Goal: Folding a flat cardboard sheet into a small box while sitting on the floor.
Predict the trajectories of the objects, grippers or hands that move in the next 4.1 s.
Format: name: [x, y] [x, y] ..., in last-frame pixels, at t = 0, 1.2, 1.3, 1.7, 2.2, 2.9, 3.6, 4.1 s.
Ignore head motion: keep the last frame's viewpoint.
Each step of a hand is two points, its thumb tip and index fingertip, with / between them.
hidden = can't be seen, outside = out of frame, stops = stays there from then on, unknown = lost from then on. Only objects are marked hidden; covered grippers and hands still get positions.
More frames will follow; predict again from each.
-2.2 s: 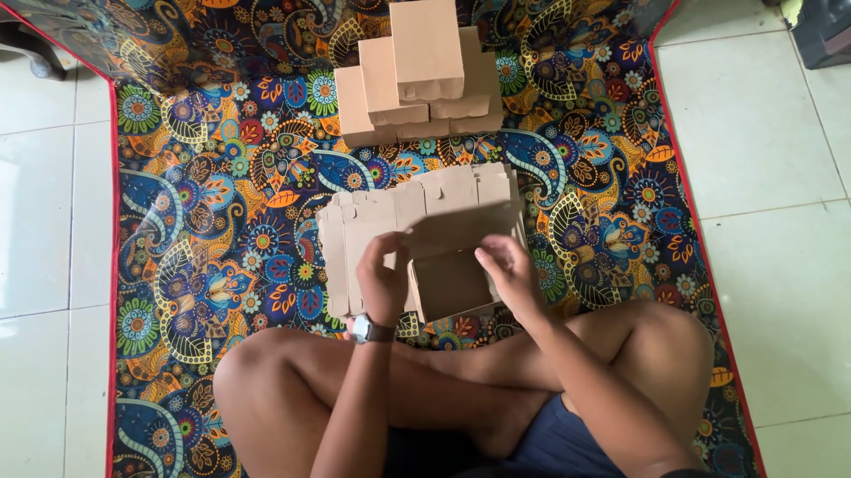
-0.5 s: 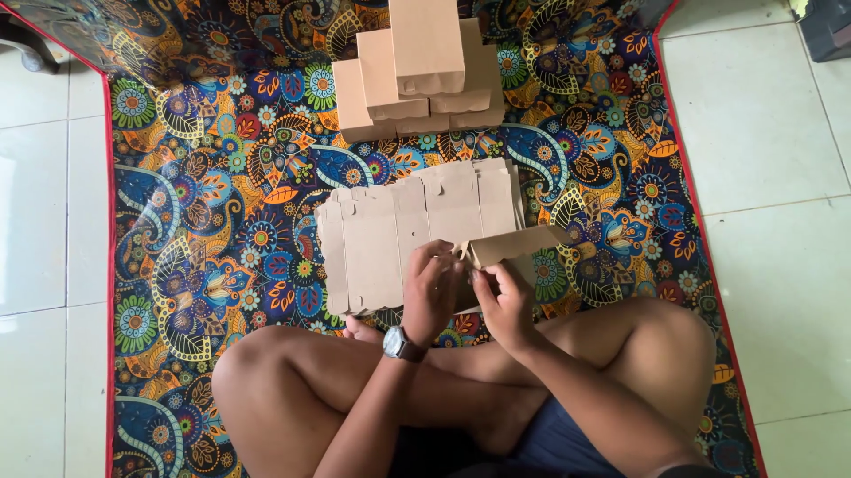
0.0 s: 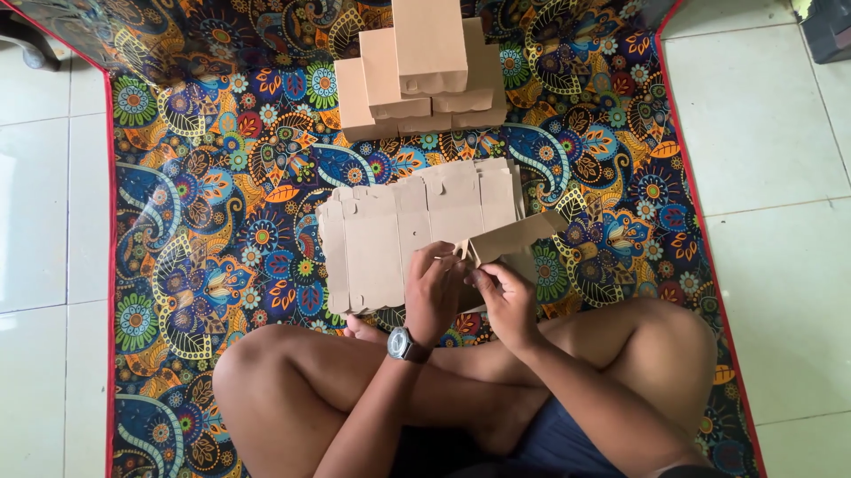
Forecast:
small brown cardboard box: [489, 262] [489, 261] [491, 264] [472, 259] [452, 253] [422, 251] [425, 240] [428, 242]
left hand: [461, 262]/[461, 266] [482, 277]/[473, 257] [484, 281]/[475, 260] [444, 257]/[431, 237] [412, 239]/[406, 232] [456, 265]/[449, 263] [462, 270]/[464, 264] [476, 281]/[463, 251]
right hand: [473, 271]/[468, 276] [473, 272]/[482, 276] [487, 276]/[482, 268] [508, 237]/[528, 228] [503, 224]/[502, 222] [473, 262]/[467, 258] [468, 263]/[469, 266] [471, 262]/[471, 259]

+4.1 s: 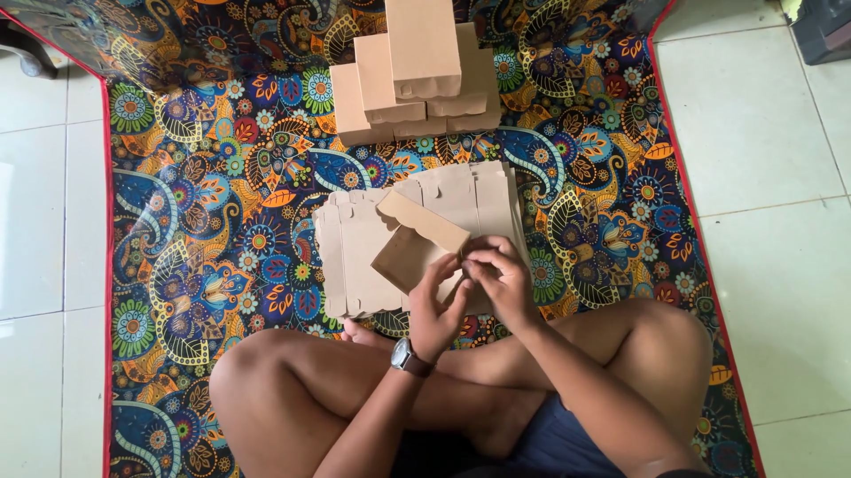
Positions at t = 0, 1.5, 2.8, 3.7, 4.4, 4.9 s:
small brown cardboard box: [420, 244] [443, 250] [440, 247] [295, 215] [313, 211] [300, 193]
stack of flat cardboard sheets: [419, 239] [419, 239] [419, 239] [419, 239] [433, 247] [461, 241]
left hand: [468, 282]/[455, 253] [387, 258]/[405, 236] [387, 287]/[408, 236] [286, 232]/[268, 250] [308, 230]/[304, 250] [272, 201]/[264, 199]
right hand: [464, 263]/[463, 261] [498, 241]/[476, 222] [469, 264]/[473, 243] [506, 238]/[534, 228] [514, 233]/[529, 233] [543, 228]/[564, 227]

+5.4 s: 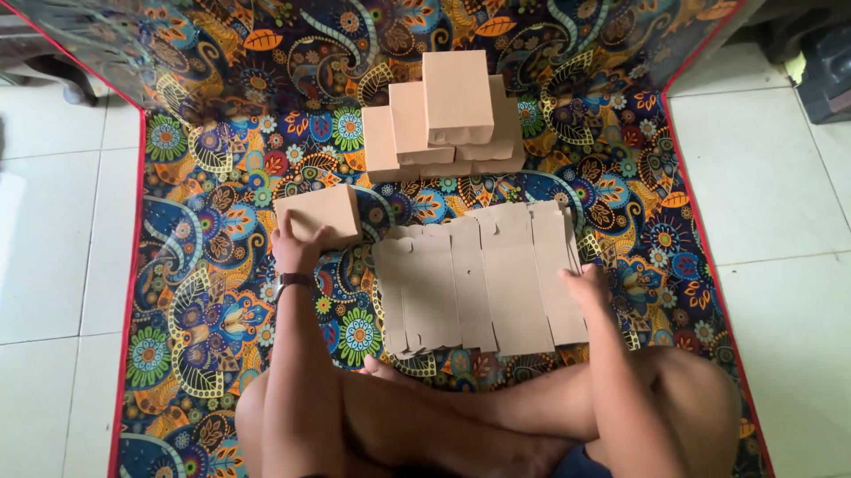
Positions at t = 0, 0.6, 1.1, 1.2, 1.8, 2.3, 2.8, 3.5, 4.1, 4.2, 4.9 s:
die-cut cardboard sheet with flaps: hidden hidden hidden hidden [476, 283] [474, 288] [477, 283] [532, 274] [462, 301] [461, 299] [464, 281]
left hand: [326, 226]/[289, 210] [336, 224]/[303, 204] [340, 218]/[304, 198] [340, 218]/[305, 198] [341, 219]/[306, 199] [328, 215]/[308, 203] [408, 315]/[382, 306] [389, 294]/[374, 301] [400, 325]/[397, 320] [398, 323]/[396, 320] [442, 324]/[450, 317]
right hand: [557, 272]/[579, 272] [555, 271]/[577, 270] [552, 269]/[574, 268] [552, 270]/[575, 269] [558, 275]/[577, 276] [544, 284]/[573, 278] [571, 281]/[578, 276] [589, 322]/[594, 319] [515, 340]/[525, 319] [522, 332]/[538, 306] [503, 334]/[481, 313]

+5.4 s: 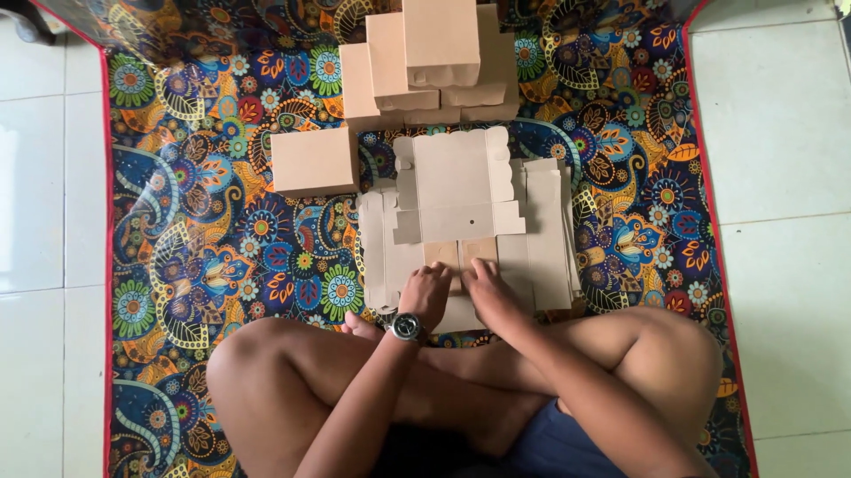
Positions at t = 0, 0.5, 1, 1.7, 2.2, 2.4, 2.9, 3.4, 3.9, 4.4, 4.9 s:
left hand: [433, 289]/[450, 276] [420, 309]/[417, 299] [445, 292]/[444, 272] [472, 289]/[474, 260] [472, 287]/[474, 257] [472, 287]/[475, 258] [474, 283]/[473, 260] [475, 306]/[472, 257] [477, 305]/[474, 257] [463, 258]/[454, 231] [434, 244]/[443, 233]
right hand: [485, 292]/[470, 279] [492, 312]/[486, 271] [498, 303]/[486, 275] [502, 279]/[497, 240] [514, 279]/[498, 262] [520, 290]/[500, 276] [501, 309]/[501, 291] [504, 324]/[500, 305] [511, 336]/[511, 322] [476, 315]/[480, 302] [432, 306]/[448, 301]

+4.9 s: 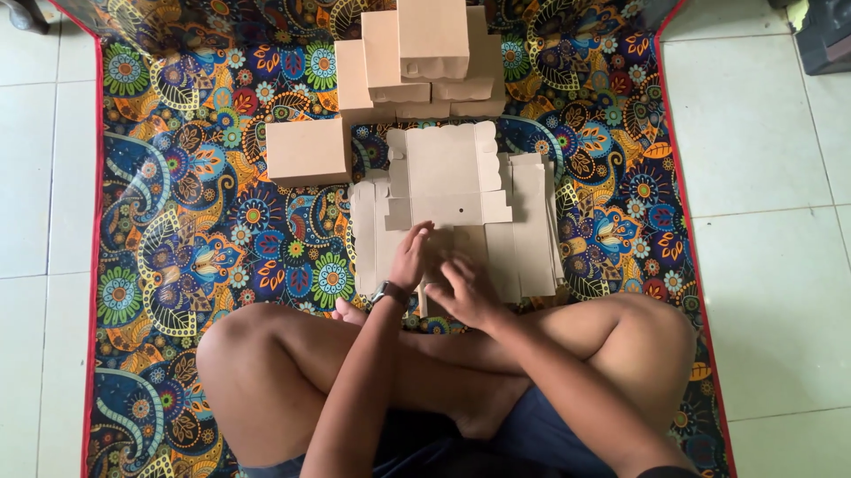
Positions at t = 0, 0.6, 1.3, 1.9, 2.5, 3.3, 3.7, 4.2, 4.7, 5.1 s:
die-cut cardboard sheet with flaps: [448, 220] [449, 220] [445, 219] [460, 218] [458, 215] [451, 226] [448, 258] [453, 249] stops
left hand: [424, 231]/[432, 221] [403, 261]/[417, 237] [423, 307]/[422, 288] [430, 318]/[429, 290] [429, 322]/[424, 306] [431, 302]/[431, 283] [399, 279]/[379, 271] [437, 264]/[439, 266] [469, 258]/[464, 233] [466, 274]/[469, 244]
right hand: [422, 282]/[437, 279] [444, 301]/[437, 270] [447, 296]/[436, 270] [451, 290]/[440, 263] [446, 289]/[439, 262] [484, 255]/[487, 250] [515, 254]/[523, 241] [490, 277]/[476, 249] [488, 265]/[479, 257] [501, 253]/[488, 229]

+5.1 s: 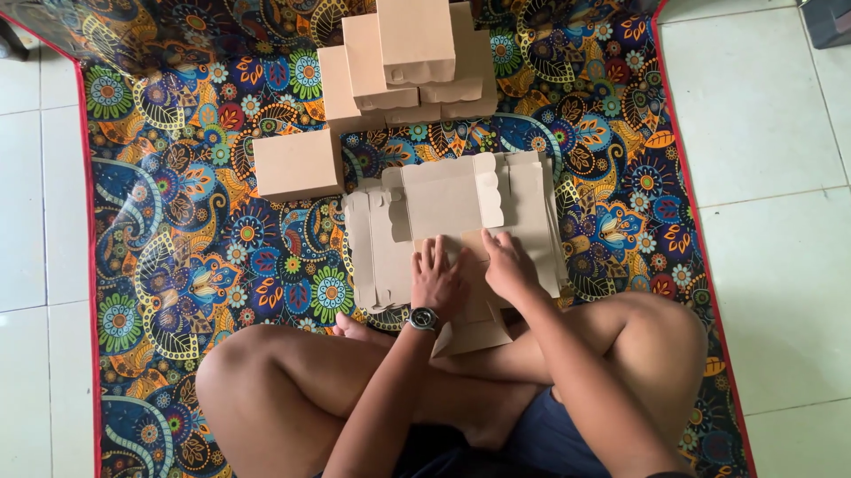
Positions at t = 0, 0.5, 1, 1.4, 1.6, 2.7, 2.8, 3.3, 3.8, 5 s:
left hand: [464, 282]/[466, 251] [464, 281]/[465, 247] [468, 280]/[442, 243] [457, 283]/[439, 252] [461, 277]/[434, 253] [428, 210]/[430, 210] [416, 213]/[426, 199] [409, 212]/[411, 180] [415, 214]/[412, 183] [418, 220]/[411, 220]
right hand: [499, 260]/[485, 236] [504, 275]/[484, 254] [479, 280]/[454, 246] [472, 272]/[460, 270] [462, 273]/[448, 263] [477, 207]/[466, 196] [477, 199]/[468, 192] [472, 191]/[474, 158] [475, 197]/[480, 180] [478, 211]/[491, 215]

